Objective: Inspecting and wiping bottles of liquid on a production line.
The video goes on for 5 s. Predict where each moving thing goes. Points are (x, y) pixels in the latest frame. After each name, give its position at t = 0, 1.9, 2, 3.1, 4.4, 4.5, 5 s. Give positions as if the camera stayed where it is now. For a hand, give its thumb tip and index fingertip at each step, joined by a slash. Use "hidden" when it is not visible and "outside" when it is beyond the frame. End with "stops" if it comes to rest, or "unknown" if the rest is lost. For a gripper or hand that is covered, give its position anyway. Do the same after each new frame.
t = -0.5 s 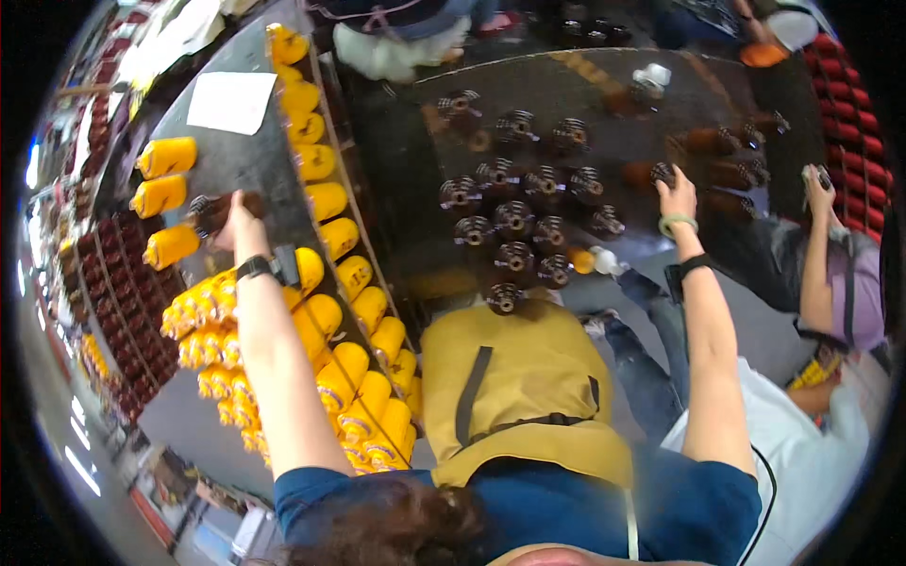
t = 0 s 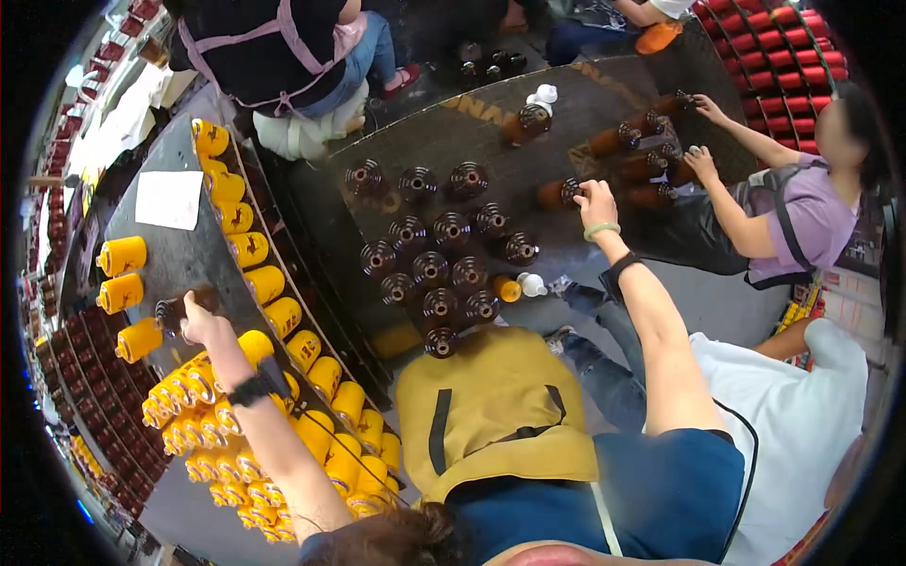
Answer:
brown glass bottle with gold lettering: (561, 194) (520, 331) (521, 332) (533, 348) (532, 333) (530, 332) (524, 326)
left hand: (200, 291)/(190, 293) (539, 421)/(499, 349) (539, 422)/(500, 350) (532, 432)/(526, 365) (512, 430)/(495, 351) (512, 428)/(493, 352) (513, 408)/(478, 335)
right hand: (576, 198)/(581, 189) (573, 244)/(529, 251) (574, 247)/(530, 254) (582, 294)/(560, 255) (588, 258)/(535, 251) (586, 254)/(535, 246) (573, 258)/(544, 237)

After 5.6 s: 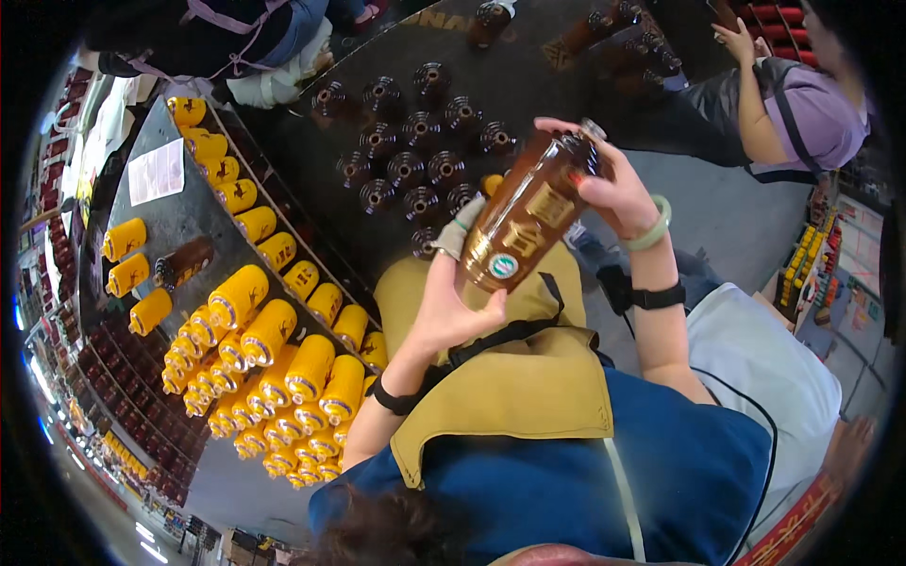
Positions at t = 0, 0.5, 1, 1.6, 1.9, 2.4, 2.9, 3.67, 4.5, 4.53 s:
brown glass bottle with gold lettering: (184, 262) (184, 262) (184, 262) (177, 272) (184, 247) (281, 427) (463, 540) (323, 534) (147, 421) (142, 418)
brown glass bottle with gold lettering: (527, 209) (529, 84) (494, 89) (457, 107) (457, 107) hidden hidden hidden hidden hidden
left hand: (503, 291)/(474, 202) (446, 243)/(455, 223) (433, 257)/(422, 226) (396, 356)/(370, 333) (398, 403)/(382, 389) (440, 474)/(417, 465) (486, 551)/(462, 532) (334, 538)/(324, 532) (157, 444)/(142, 425) (150, 441)/(137, 420)
right hand: (575, 182)/(545, 127) (518, 98)/(544, 66) (489, 101)/(499, 68) (194, 280)/(157, 268) (191, 263)/(167, 262) (289, 442)/(216, 447) (449, 559)/(423, 556) (314, 553)/(299, 534) (140, 432)/(136, 410) (134, 428)/(129, 408)

